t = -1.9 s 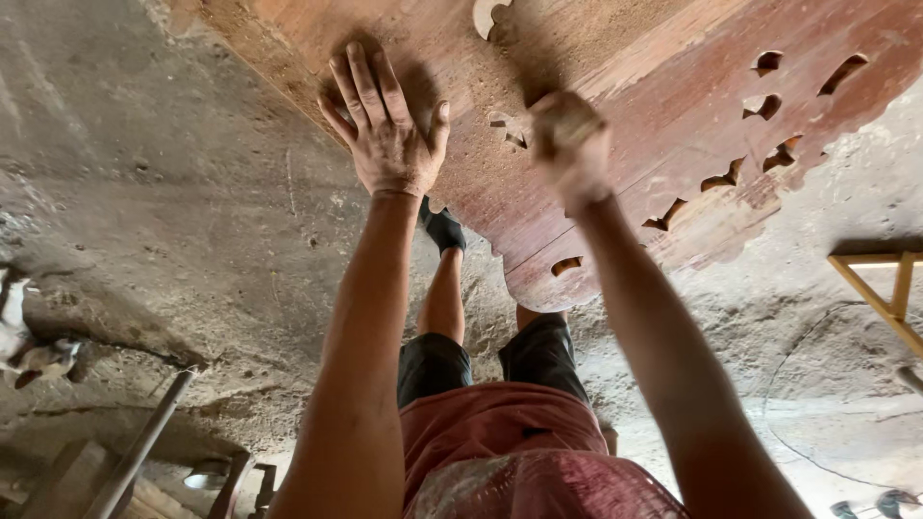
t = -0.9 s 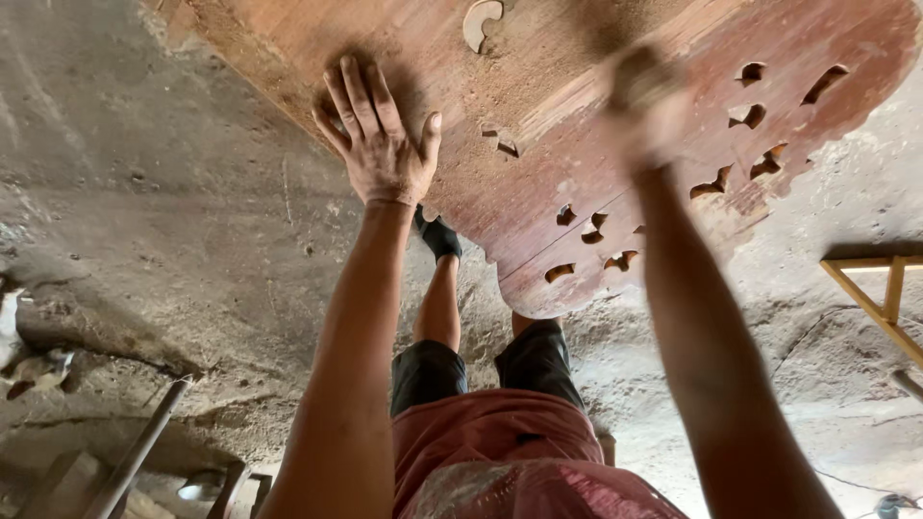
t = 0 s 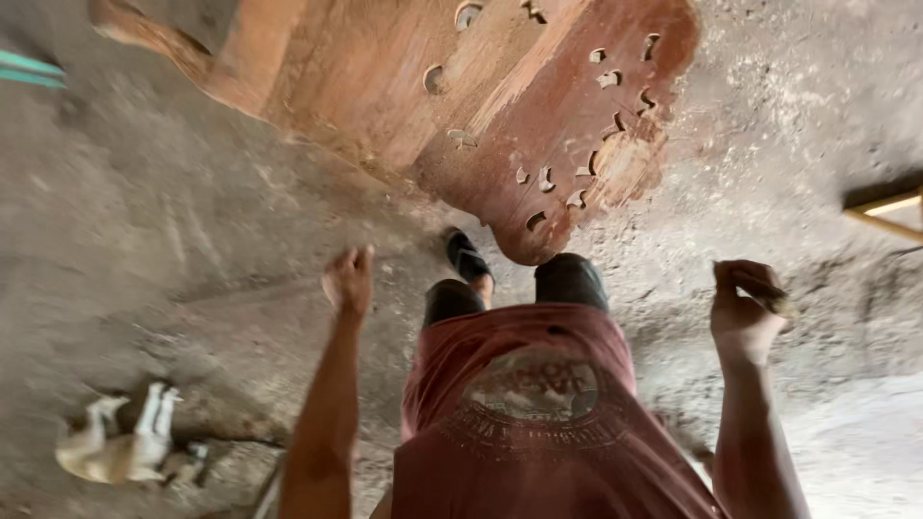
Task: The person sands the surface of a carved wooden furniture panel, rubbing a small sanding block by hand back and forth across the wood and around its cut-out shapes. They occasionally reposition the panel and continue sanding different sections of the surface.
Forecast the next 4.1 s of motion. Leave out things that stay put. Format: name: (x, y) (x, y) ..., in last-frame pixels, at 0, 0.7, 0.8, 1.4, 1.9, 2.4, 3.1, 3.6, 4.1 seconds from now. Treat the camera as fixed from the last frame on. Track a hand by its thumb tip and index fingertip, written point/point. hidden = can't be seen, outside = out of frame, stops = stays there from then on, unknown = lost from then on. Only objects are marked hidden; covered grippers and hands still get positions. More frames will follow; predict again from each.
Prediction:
small wooden sanding block: (760, 293) (742, 296) (744, 290) (897, 277) outside outside outside outside outside
left hand: (368, 247)/(361, 261) (352, 307)/(342, 305) (370, 327)/(352, 312) (493, 258)/(481, 251) (496, 246)/(481, 244) (738, 67)/(723, 62) (667, 113)/(634, 126) (678, 131)/(660, 154) (607, 144)/(637, 158)
right hand: (711, 270)/(717, 272) (708, 265)/(709, 270) (715, 258)/(717, 264) (831, 257)/(845, 254) outside outside outside outside outside

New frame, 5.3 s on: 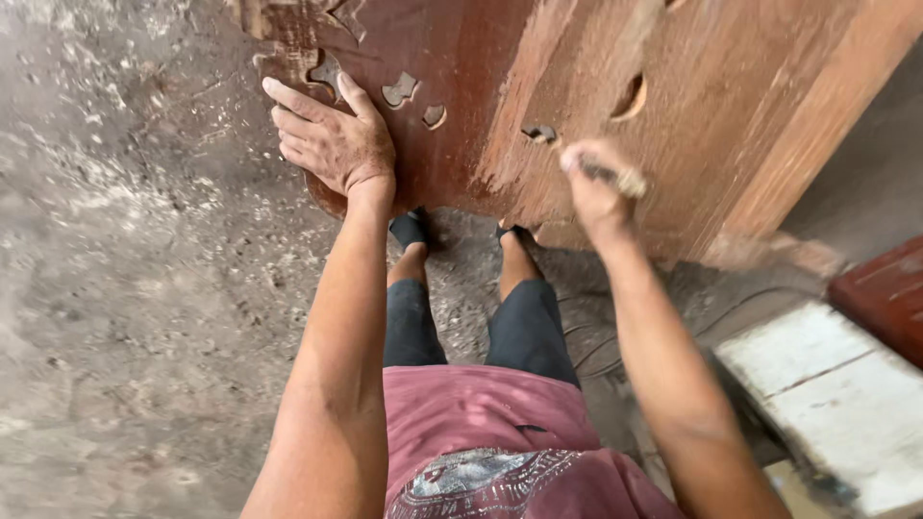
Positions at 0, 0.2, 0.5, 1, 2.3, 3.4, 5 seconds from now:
small wooden sanding block: (609, 174) outside (600, 80) outside outside (632, 73) outside
left hand: (340, 69)/(256, 76) (345, 75)/(262, 83) (353, 71)/(269, 84) (357, 67)/(274, 80) (358, 73)/(277, 84) (354, 76)/(273, 87) (350, 78)/(270, 88)
right hand: (573, 152)/(575, 150) outside outside/(580, 13) outside (572, 34)/(576, 61) (572, 75)/(588, 101) outside

